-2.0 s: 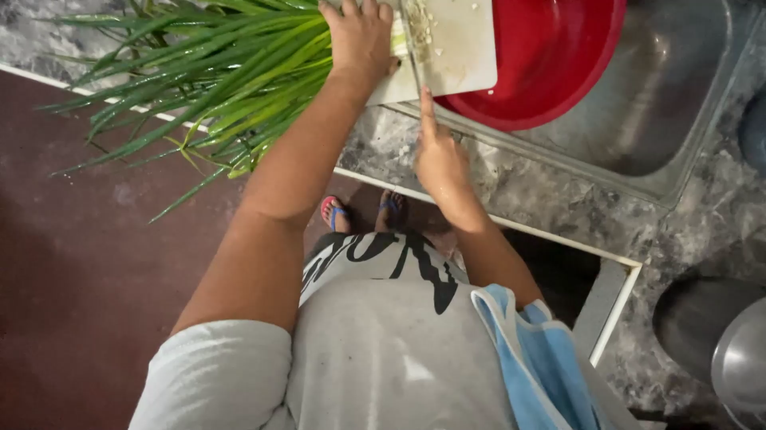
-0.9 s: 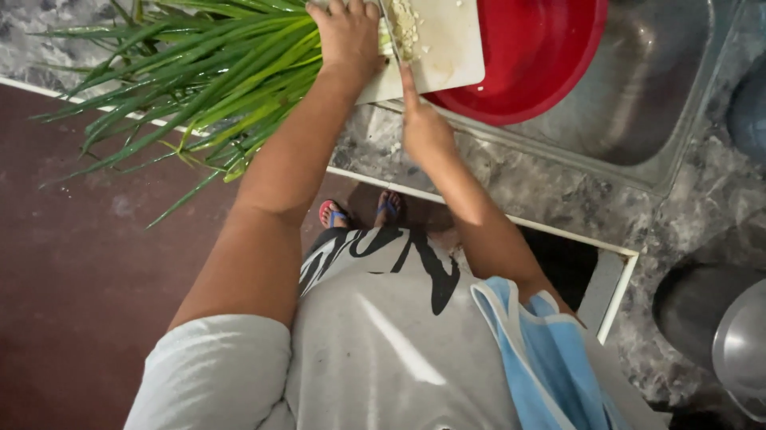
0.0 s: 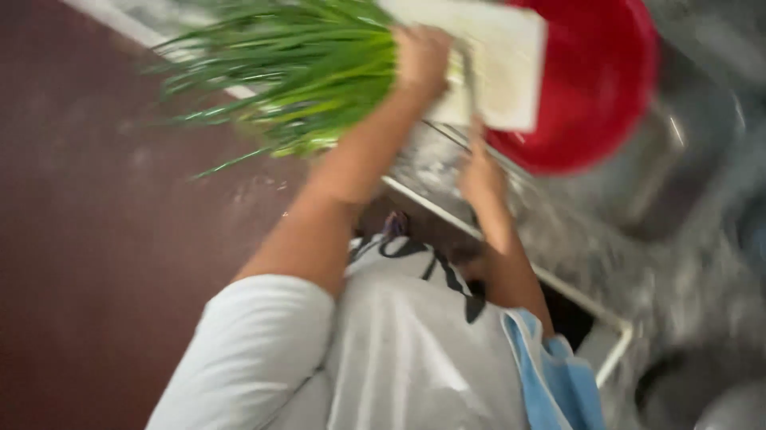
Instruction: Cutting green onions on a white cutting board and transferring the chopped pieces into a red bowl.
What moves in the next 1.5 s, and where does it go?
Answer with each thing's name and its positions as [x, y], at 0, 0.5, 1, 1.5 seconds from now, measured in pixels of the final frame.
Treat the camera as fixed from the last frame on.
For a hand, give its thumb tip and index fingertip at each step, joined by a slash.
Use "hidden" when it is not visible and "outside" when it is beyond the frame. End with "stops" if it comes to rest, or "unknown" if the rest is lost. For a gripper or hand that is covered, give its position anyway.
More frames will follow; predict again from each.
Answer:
kitchen knife with black handle: [472, 96] [470, 112] [459, 108] [476, 107]
bunch of green onions: [314, 74] [330, 71] [319, 82] [313, 96]
left hand: [449, 86]/[436, 35] [448, 73]/[452, 48] [433, 87]/[435, 48] [444, 94]/[435, 42]

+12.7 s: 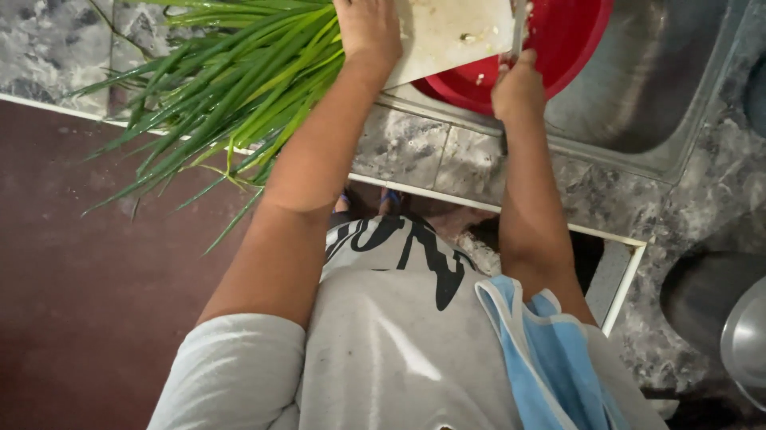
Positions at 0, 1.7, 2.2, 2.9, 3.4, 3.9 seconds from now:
kitchen knife with black handle: [518, 33] [468, 41] [449, 56] [401, 54] [391, 40] [401, 38]
bunch of green onions: [257, 78] [239, 66] [226, 79] [217, 68] [220, 69] [215, 62]
white cutting board: [437, 21] [387, 19] stops
left hand: [392, 27]/outside [387, 45]/outside [376, 73]/outside [369, 52]/outside stops
right hand: [509, 64]/[512, 64] [470, 75]/[474, 75] [446, 96]/[457, 58] [411, 99]/[419, 84] [411, 94]/[411, 82] [412, 85]/[422, 79]

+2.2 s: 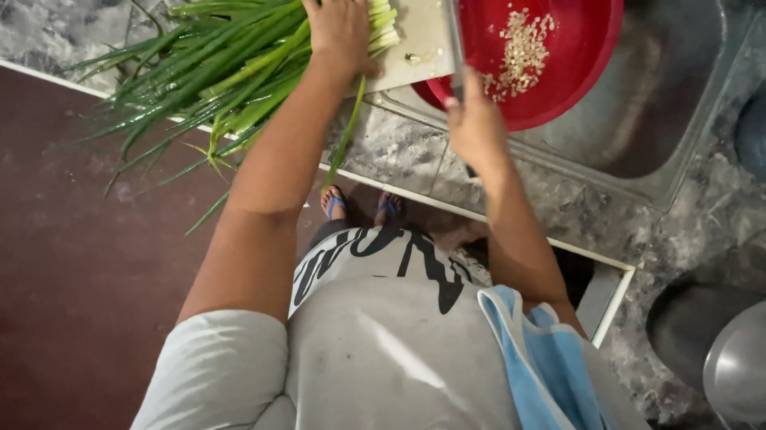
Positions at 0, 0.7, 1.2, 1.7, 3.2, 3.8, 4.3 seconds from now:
kitchen knife with black handle: [457, 62] [412, 57] [403, 44] [413, 43] [402, 59] [500, 44] [430, 49]
bunch of green onions: [239, 66] [232, 55] [234, 56] [230, 49] [233, 47] [257, 45] [263, 59]
left hand: [386, 74]/outside [380, 54]/outside [382, 50]/outside [379, 52]/outside [384, 52]/outside [406, 52]/outside [408, 54]/outside
right hand: [452, 101]/[465, 65] [418, 102]/[426, 88] [418, 98]/[419, 86] [420, 89]/[430, 84] [415, 103]/[418, 103] [491, 83]/[503, 73] [434, 88]/[444, 83]

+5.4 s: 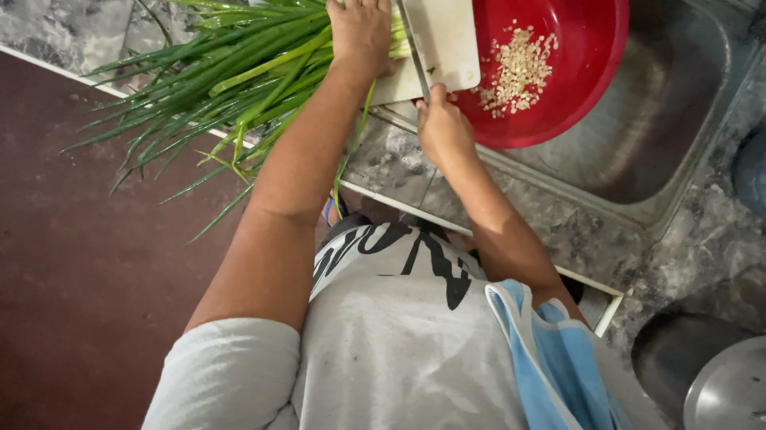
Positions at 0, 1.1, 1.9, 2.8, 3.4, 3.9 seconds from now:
right hand: [421, 103]/[430, 102] [425, 114]/[431, 102] [429, 111]/[439, 100] [418, 104]/[427, 103] [415, 99]/[424, 85] [424, 109]/[426, 98]

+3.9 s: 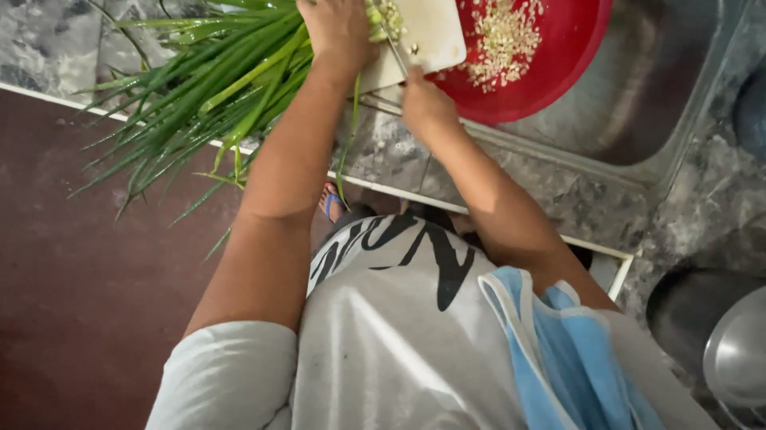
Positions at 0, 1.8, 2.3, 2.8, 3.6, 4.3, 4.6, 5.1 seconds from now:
kitchen knife with black handle: [396, 53] [386, 50] [392, 51] [390, 47] [431, 52] [394, 56] [383, 39] [397, 53]
bunch of green onions: [237, 72] hidden hidden hidden [230, 65] [227, 64] stops
right hand: [411, 93]/[412, 81] [404, 95]/[403, 85] [406, 89]/[407, 83] [407, 78]/[406, 71] [437, 98]/[452, 66] [413, 120]/[424, 96] [399, 95]/[410, 77] [418, 109]/[427, 106]

